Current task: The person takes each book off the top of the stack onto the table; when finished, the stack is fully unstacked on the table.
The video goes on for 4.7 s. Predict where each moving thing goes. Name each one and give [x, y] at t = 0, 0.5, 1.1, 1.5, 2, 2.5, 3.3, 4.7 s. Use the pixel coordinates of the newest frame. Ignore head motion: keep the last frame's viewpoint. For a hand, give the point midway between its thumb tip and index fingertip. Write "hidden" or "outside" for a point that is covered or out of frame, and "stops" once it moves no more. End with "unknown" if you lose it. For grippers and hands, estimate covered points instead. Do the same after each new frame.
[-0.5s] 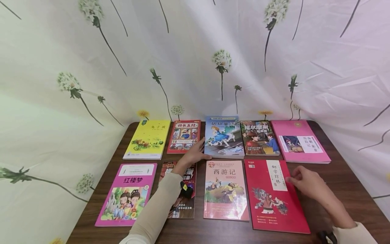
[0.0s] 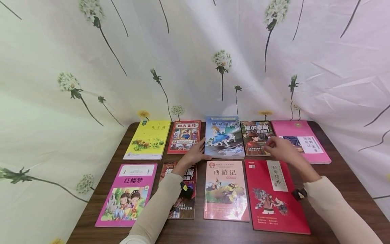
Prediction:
blue fairy tale book with a girl on the cover: [224, 137] [224, 137] [224, 137] [225, 136] [225, 136] [234, 136] [234, 134] [281, 135]
right hand: [255, 148] [237, 134] [228, 140] [229, 140] [230, 137] [237, 137] [238, 128] [286, 128]

